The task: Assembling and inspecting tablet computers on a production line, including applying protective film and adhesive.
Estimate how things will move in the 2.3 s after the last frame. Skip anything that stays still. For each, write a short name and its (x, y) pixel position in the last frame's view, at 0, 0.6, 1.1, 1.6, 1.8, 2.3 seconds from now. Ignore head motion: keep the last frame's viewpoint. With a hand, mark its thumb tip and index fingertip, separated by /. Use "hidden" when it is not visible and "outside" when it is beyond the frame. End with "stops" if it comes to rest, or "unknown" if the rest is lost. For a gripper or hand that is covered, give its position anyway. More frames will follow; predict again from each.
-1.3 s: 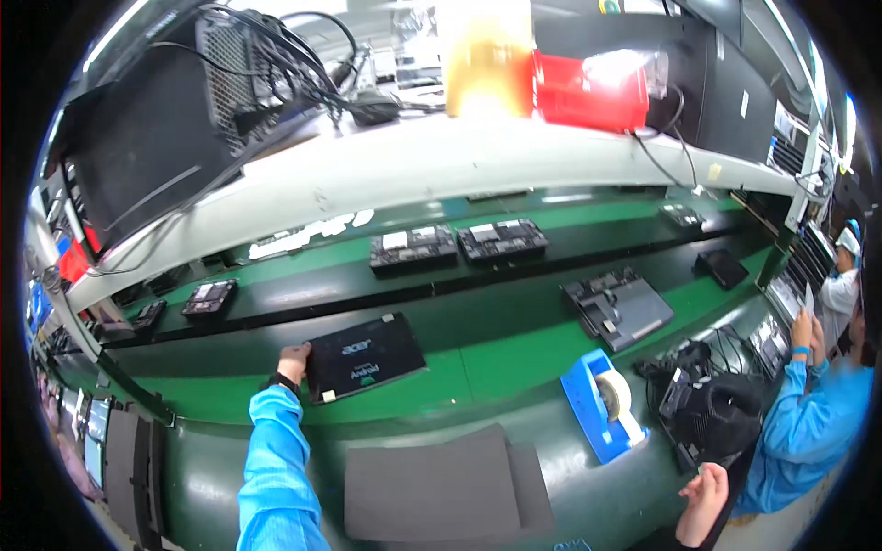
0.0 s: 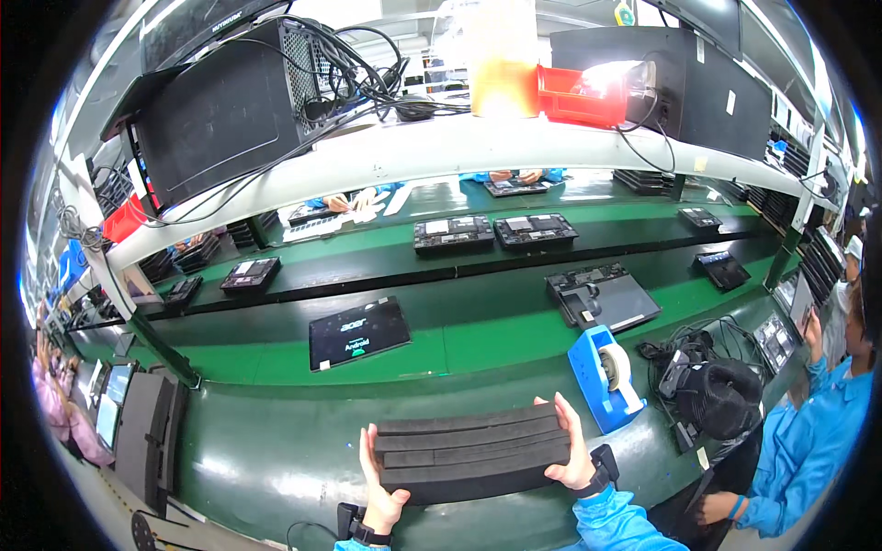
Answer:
stack of dark gray foam pads: (471, 455) (441, 461) (437, 438) hidden hidden hidden
gray device chassis with exposed electronics: (602, 299) (602, 299) (602, 299) (579, 305) (581, 306) (592, 298)
left hand: (407, 494)/(366, 432) (368, 438)/(374, 435) (370, 395)/(355, 378) (505, 307)/(501, 320) (504, 294)/(503, 309) (513, 281)/(520, 281)
right hand: (545, 480)/(559, 397) (505, 429)/(509, 410) (534, 425)/(541, 410) (561, 440)/(558, 436) stops

